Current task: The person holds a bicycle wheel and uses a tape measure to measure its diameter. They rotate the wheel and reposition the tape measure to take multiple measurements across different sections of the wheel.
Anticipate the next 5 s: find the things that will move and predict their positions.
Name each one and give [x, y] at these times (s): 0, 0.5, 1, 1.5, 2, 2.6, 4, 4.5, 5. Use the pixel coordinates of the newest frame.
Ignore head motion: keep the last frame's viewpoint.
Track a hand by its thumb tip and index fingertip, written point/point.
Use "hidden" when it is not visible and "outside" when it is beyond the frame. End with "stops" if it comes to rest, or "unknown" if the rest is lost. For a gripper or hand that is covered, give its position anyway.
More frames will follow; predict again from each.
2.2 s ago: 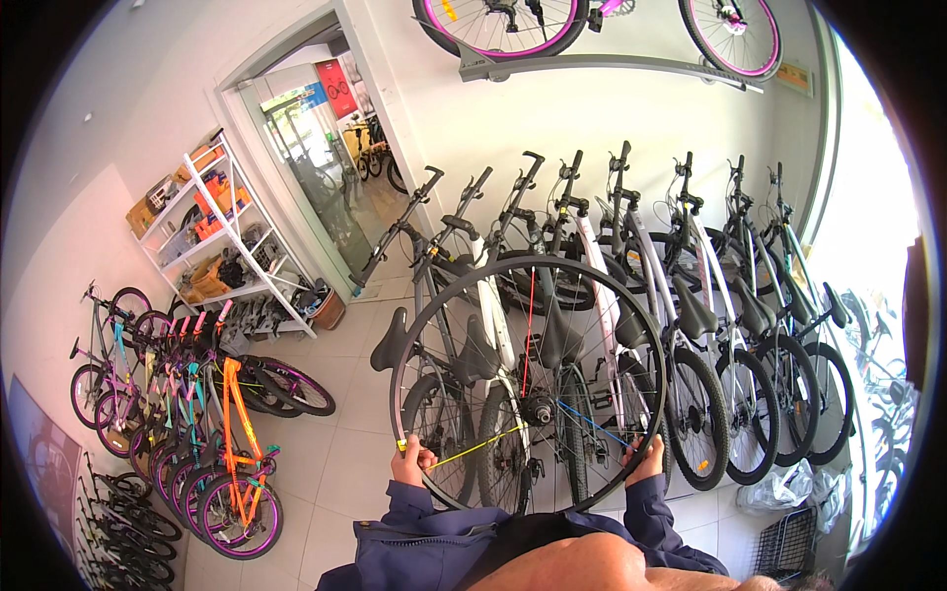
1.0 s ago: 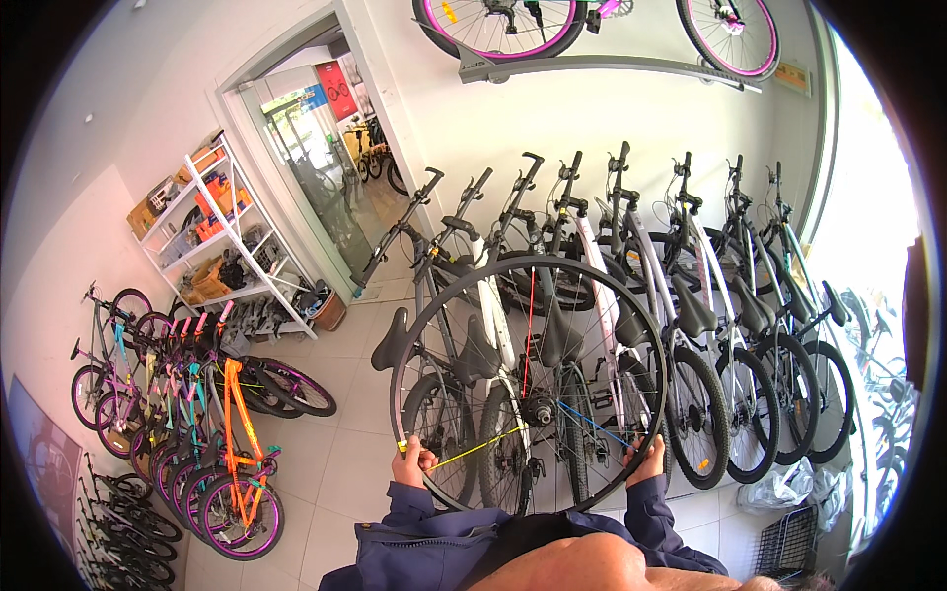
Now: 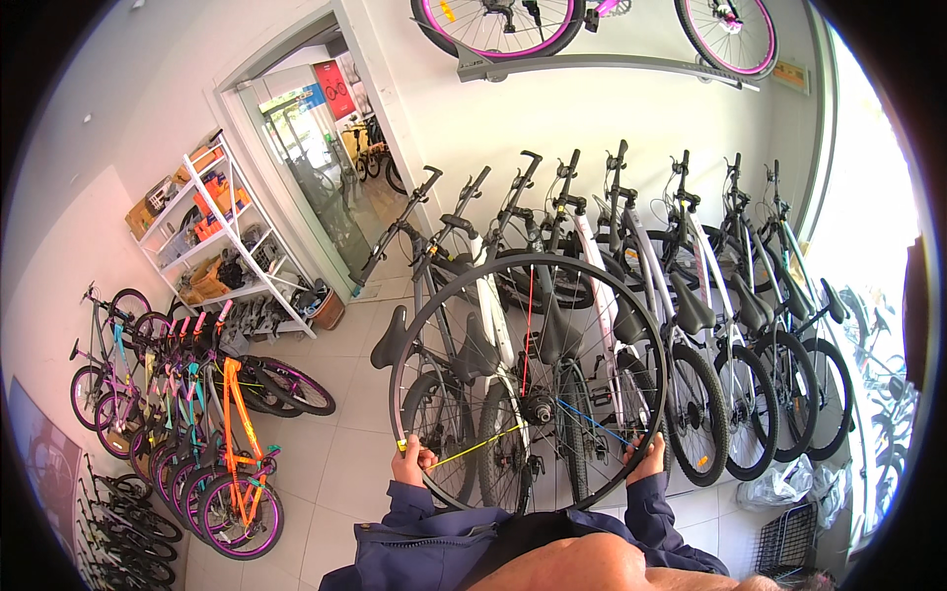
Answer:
black bicycle wheel with red, yellow and blue spokes: [536, 400] [535, 402] [534, 383] [530, 347] [535, 338] [537, 344] [512, 366] stops
left hand: [411, 437]/[420, 449] [411, 437]/[420, 449] [403, 423]/[413, 438] [379, 409]/[408, 416] [365, 409]/[403, 407] [376, 406]/[401, 405] [389, 412]/[399, 416] stops
right hand: [662, 433]/[644, 440] [662, 434]/[645, 441] [666, 411]/[650, 416] [666, 372]/[654, 375] [680, 360]/[663, 366] [682, 372]/[664, 380] unknown

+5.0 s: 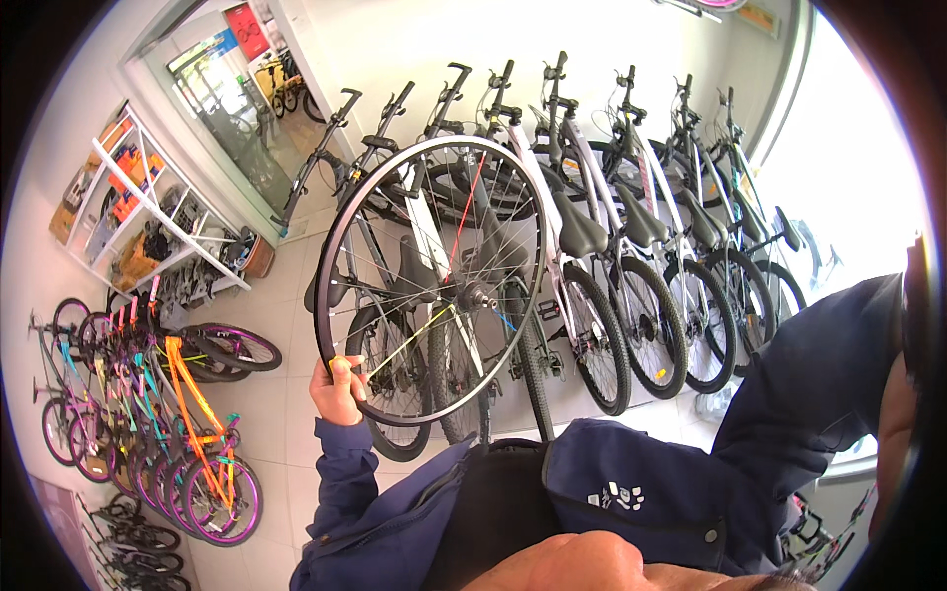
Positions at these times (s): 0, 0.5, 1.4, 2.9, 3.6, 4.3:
black bicycle wheel with red, yellow and blue spokes: [460, 291] [452, 291] [474, 275] [510, 287] [505, 303] [507, 313]
left hand: [336, 364]/[348, 365] [348, 352]/[355, 358] [322, 373]/[342, 372] [345, 359]/[362, 353] [347, 348]/[363, 365] [345, 349]/[359, 367]

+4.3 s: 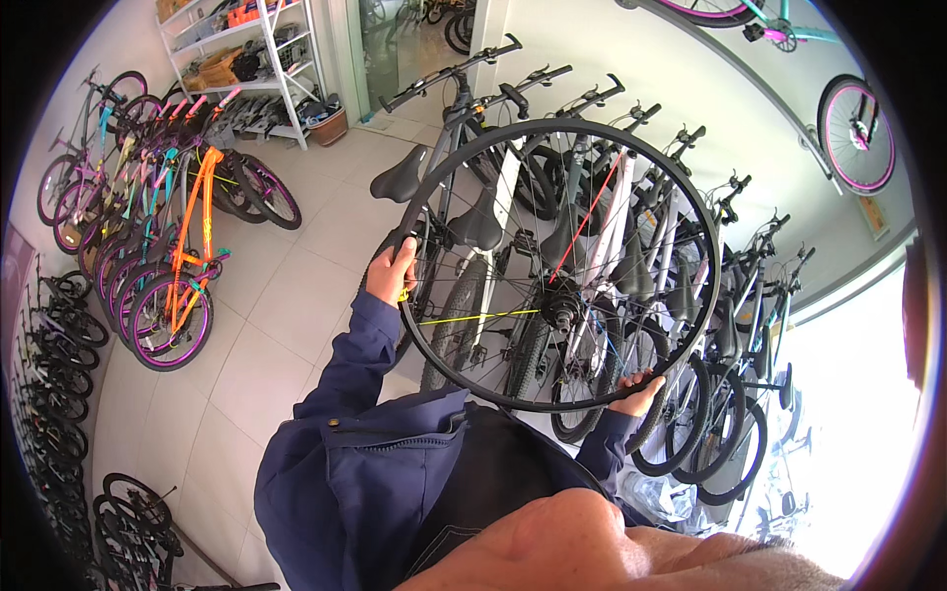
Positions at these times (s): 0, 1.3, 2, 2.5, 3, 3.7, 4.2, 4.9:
black bicycle wheel with red, yellow and blue spokes: [561, 295] [559, 295] [553, 290] [546, 285] [533, 276] [522, 266] [515, 260] [517, 257]
left hand: [410, 241]/[409, 263] [397, 244]/[400, 264] [389, 241]/[395, 263] [380, 239]/[390, 257] [370, 242]/[384, 259] [361, 249]/[375, 268] stops
right hand: [665, 379]/[649, 371] [667, 379]/[651, 372] [667, 374]/[650, 366] [668, 368]/[651, 359] [673, 360]/[657, 350] [675, 345]/[661, 332] [675, 335]/[661, 325] [673, 329]/[662, 317]

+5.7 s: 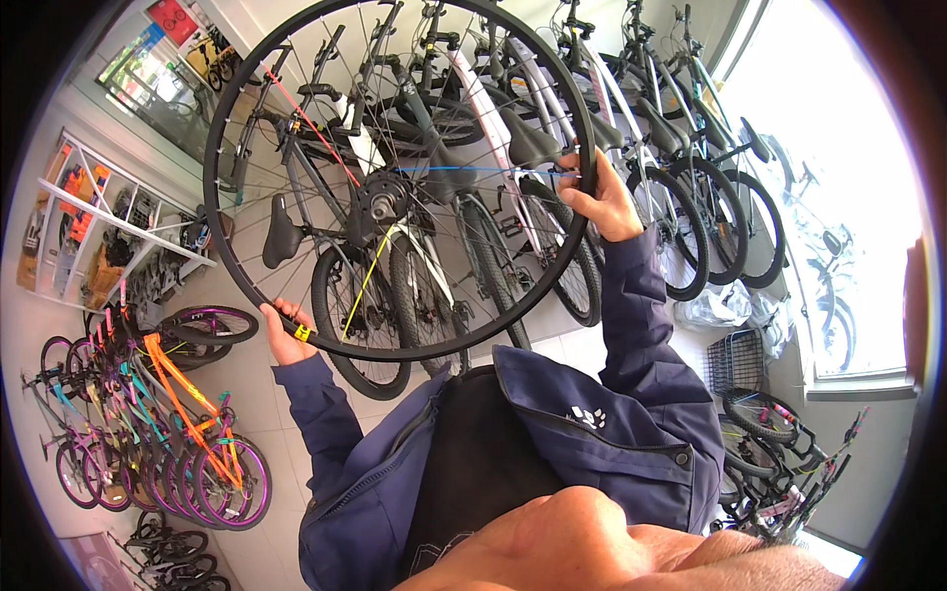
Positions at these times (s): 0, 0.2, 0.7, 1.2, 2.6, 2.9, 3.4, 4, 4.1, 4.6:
black bicycle wheel with red, yellow and blue spokes: [386, 195] [380, 188] [353, 149] [358, 136] [394, 80] [397, 105] [429, 152] [416, 181] [416, 184] [411, 194]
left hand: [264, 310]/[279, 304] [257, 304]/[274, 298] [243, 304]/[260, 292] [234, 312]/[250, 296] [239, 320]/[253, 292] [247, 324]/[260, 294] [261, 324]/[276, 303] [285, 318]/[304, 308] [284, 321]/[305, 310] [278, 334]/[305, 319]
right hand: [568, 195]/[574, 148] [567, 205]/[586, 133] [541, 205]/[562, 158] [513, 220]/[553, 165] [398, 281]/[400, 259] [390, 314]/[380, 319] [575, 198]/[534, 199] [599, 234]/[572, 249] [599, 236]/[571, 251] [606, 241]/[574, 258]

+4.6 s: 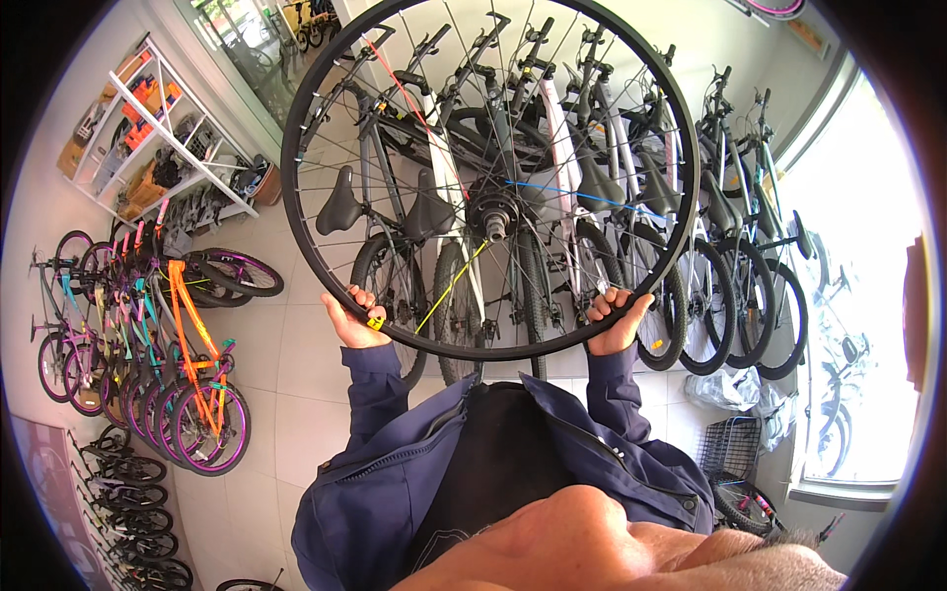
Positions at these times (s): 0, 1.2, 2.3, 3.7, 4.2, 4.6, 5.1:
black bicycle wheel with red, yellow and blue spokes: [493, 204] [492, 210] [494, 217] [504, 241] stops

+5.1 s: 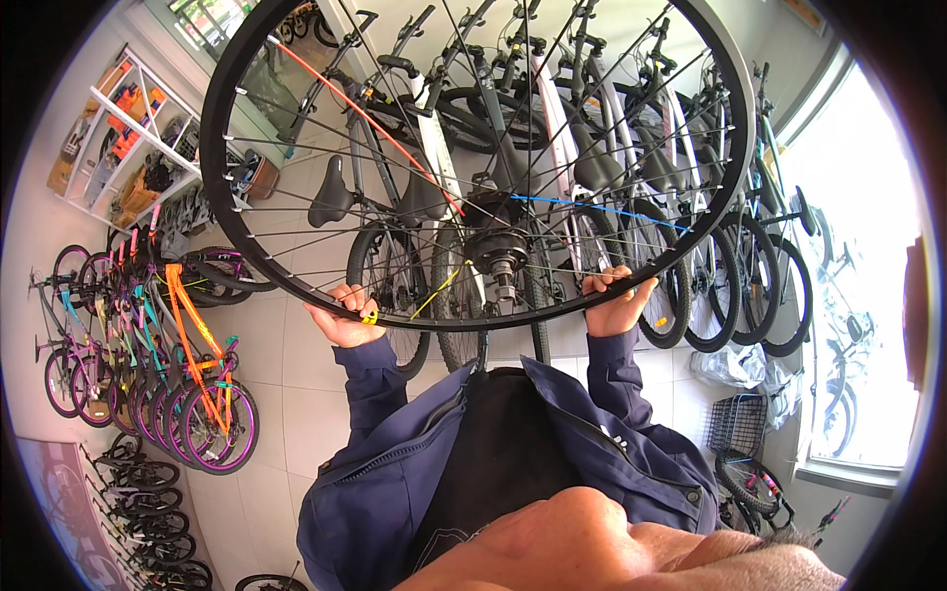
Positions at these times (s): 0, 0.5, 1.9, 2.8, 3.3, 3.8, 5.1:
black bicycle wheel with red, yellow and blue spokes: [493, 222] [491, 221] [484, 196] [492, 206] [493, 210] [499, 210] [513, 217]
left hand: [302, 306]/[338, 297] [304, 307]/[339, 298] [359, 282]/[364, 290] [373, 287]/[373, 298] [377, 289]/[377, 298] [377, 294]/[378, 303] [383, 296]/[382, 302]
right hand: [658, 281]/[621, 277] [658, 282]/[622, 278] [618, 269]/[603, 279] [619, 277]/[605, 285] [623, 279]/[612, 291] [626, 279]/[615, 292] [633, 292]/[619, 305]

